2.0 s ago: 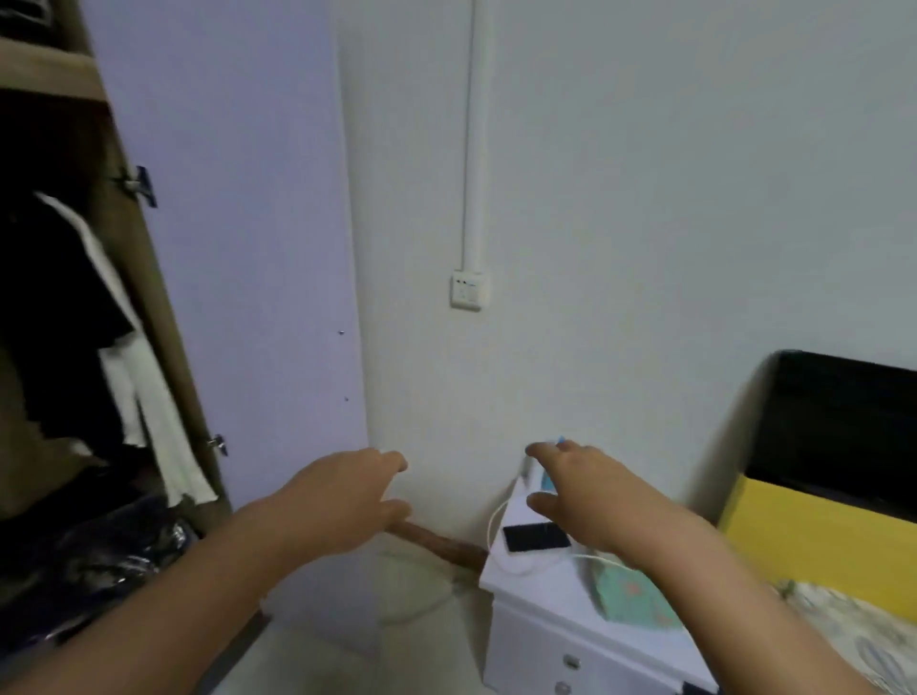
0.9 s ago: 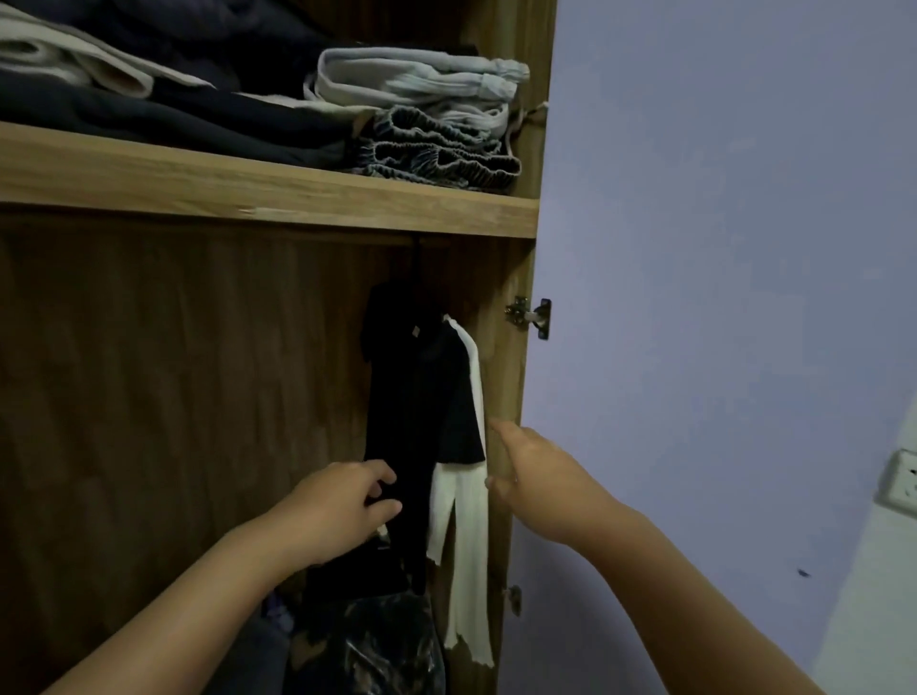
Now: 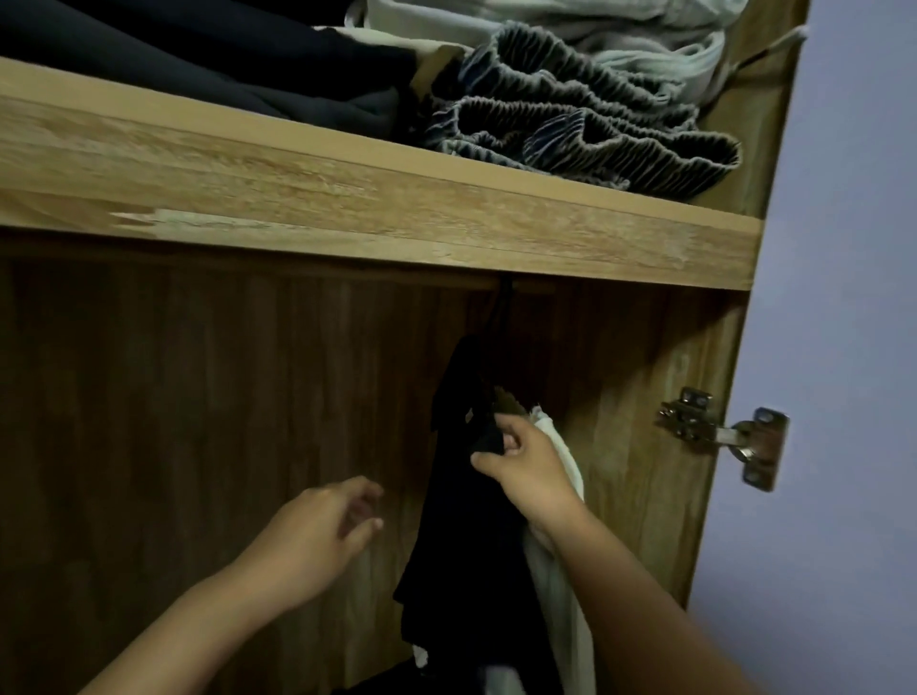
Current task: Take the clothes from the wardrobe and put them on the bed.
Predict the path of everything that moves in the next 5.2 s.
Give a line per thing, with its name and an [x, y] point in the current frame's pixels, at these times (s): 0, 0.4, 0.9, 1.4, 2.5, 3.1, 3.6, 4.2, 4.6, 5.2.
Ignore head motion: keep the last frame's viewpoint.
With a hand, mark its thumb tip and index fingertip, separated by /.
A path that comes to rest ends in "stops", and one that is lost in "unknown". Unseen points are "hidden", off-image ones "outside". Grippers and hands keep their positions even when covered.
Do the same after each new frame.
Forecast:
black short-sleeved dress on hanger: [466, 559] [443, 508] [469, 657] outside hidden hidden hidden hidden hidden hidden
left hand: [386, 517]/[396, 489] [333, 461]/[338, 440] [359, 427]/[374, 398] [487, 572]/[478, 580] unknown
right hand: [471, 462]/[481, 415] [462, 428]/[465, 369] [509, 615]/[506, 526] unknown

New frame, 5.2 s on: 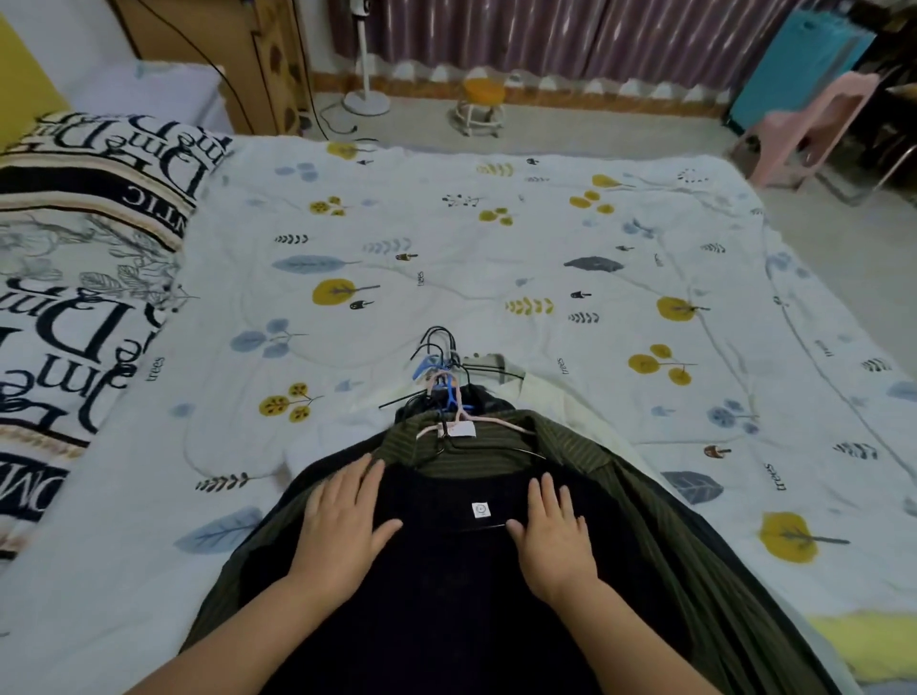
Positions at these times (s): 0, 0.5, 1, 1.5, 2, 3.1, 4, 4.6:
left hand: [399, 522]/[376, 484] [379, 515]/[371, 499] unknown
right hand: [511, 513]/[535, 473] [514, 507]/[510, 502] outside unknown

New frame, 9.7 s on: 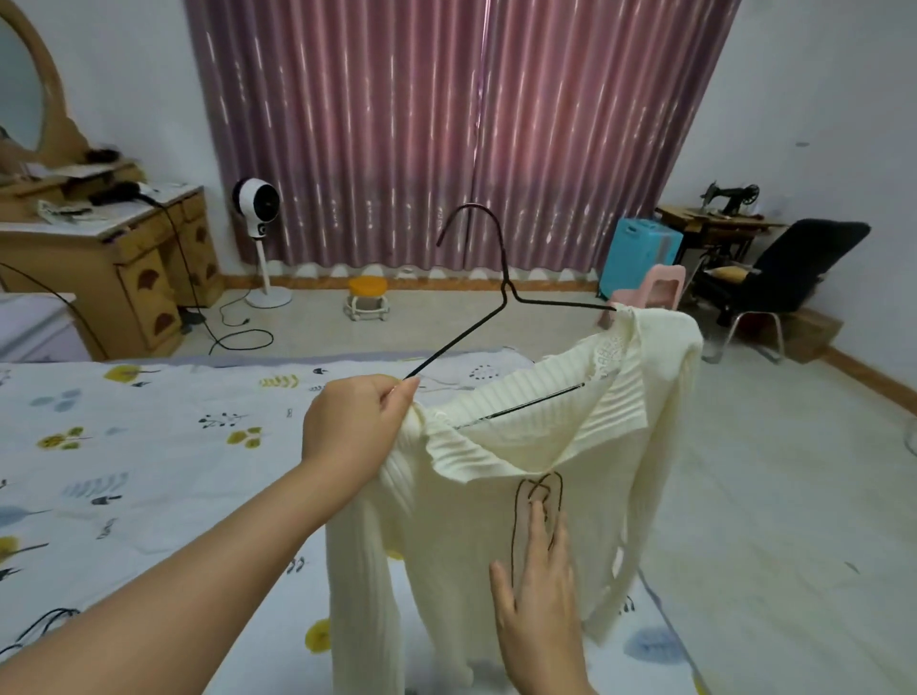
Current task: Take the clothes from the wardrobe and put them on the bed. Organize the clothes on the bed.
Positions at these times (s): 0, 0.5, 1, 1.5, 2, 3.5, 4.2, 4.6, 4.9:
cream lace-up sweater on hanger: [502, 509] [371, 497] [363, 539] [360, 532] [348, 528] stops
left hand: [407, 370]/[373, 418] [264, 417]/[257, 448] [239, 509]/[222, 508] [316, 571]/[307, 572] [251, 638]/[249, 651] outside unknown
right hand: [499, 546]/[568, 502] [428, 516]/[434, 525] [405, 587]/[413, 591] [395, 581]/[396, 564] [310, 622]/[306, 621] outside outside outside outside/[837, 673]

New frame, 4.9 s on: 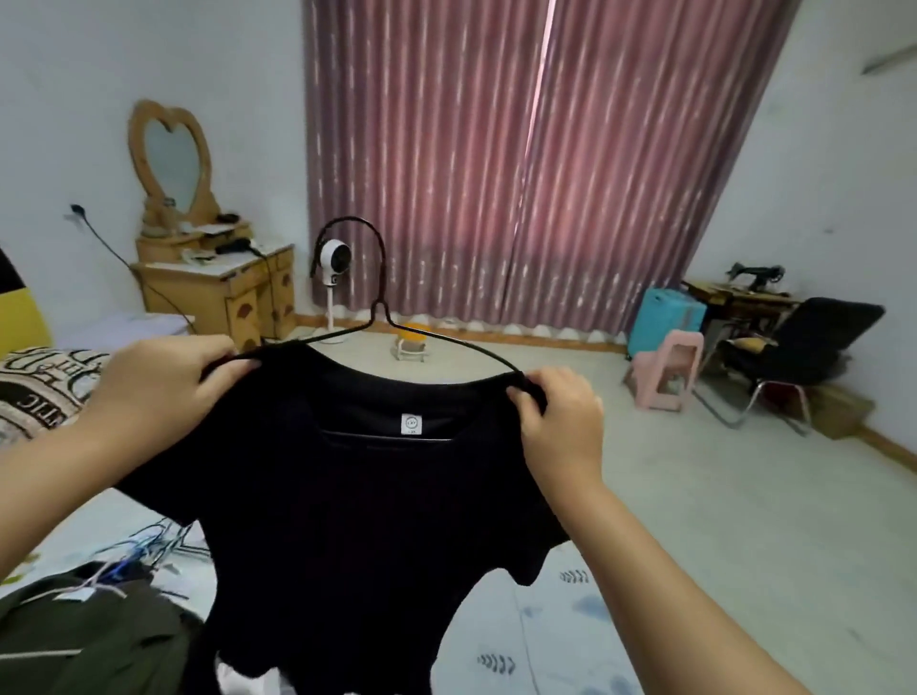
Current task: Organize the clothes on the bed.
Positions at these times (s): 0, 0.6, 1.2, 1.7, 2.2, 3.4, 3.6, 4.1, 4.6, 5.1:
black short-sleeved dress on hanger: [358, 537] [537, 526] [527, 523] [499, 530] [492, 583] [505, 506] stops
green striped shirt on pink hanger: [93, 645] [93, 645] [93, 645] [93, 645] [93, 645] [93, 645] [93, 645] [93, 645] [93, 645] outside
left hand: [247, 363]/[225, 376] [496, 377]/[470, 387] [501, 397]/[489, 411] [480, 408]/[473, 418] [485, 514]/[486, 497] [405, 473]/[398, 472] [338, 502]/[331, 502] [38, 603]/[41, 607] outside outside
right hand: [515, 385]/[518, 389] [691, 394]/[690, 393] [633, 416]/[633, 419] [548, 472]/[557, 455] [532, 521]/[537, 506] [449, 464]/[446, 464] [382, 473]/[379, 471] [162, 560]/[166, 553] [105, 616]/[132, 574] [129, 629]/[126, 616]

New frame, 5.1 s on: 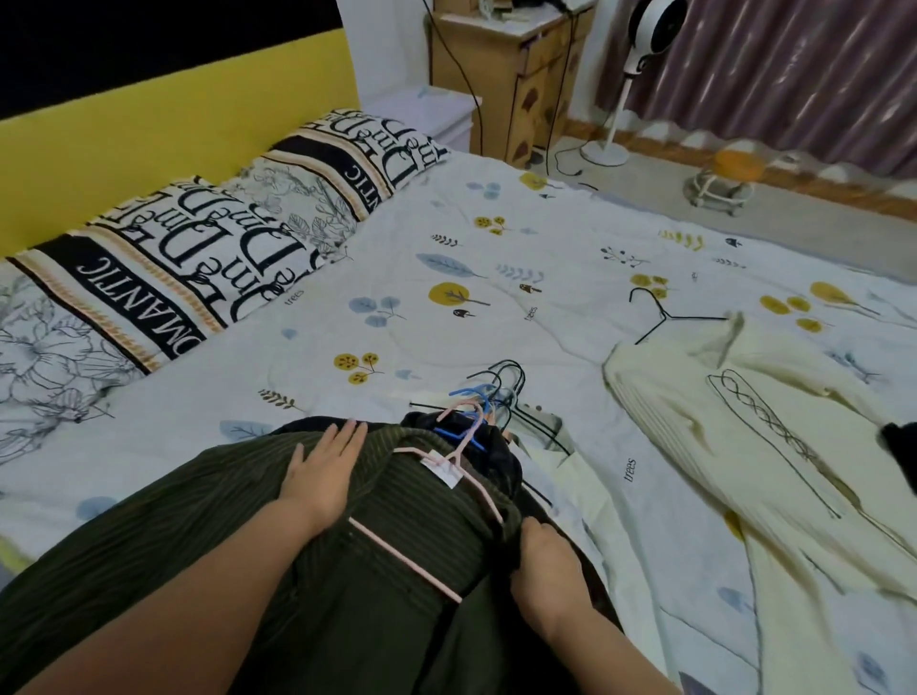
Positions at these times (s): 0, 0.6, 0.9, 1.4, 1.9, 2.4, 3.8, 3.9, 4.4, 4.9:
green striped shirt on pink hanger: [365, 609] outside hidden hidden hidden hidden outside outside outside outside
left hand: [353, 478]/[363, 417] [271, 472]/[239, 498] outside unknown
right hand: [523, 561]/[517, 538] [536, 589]/[566, 608] outside unknown

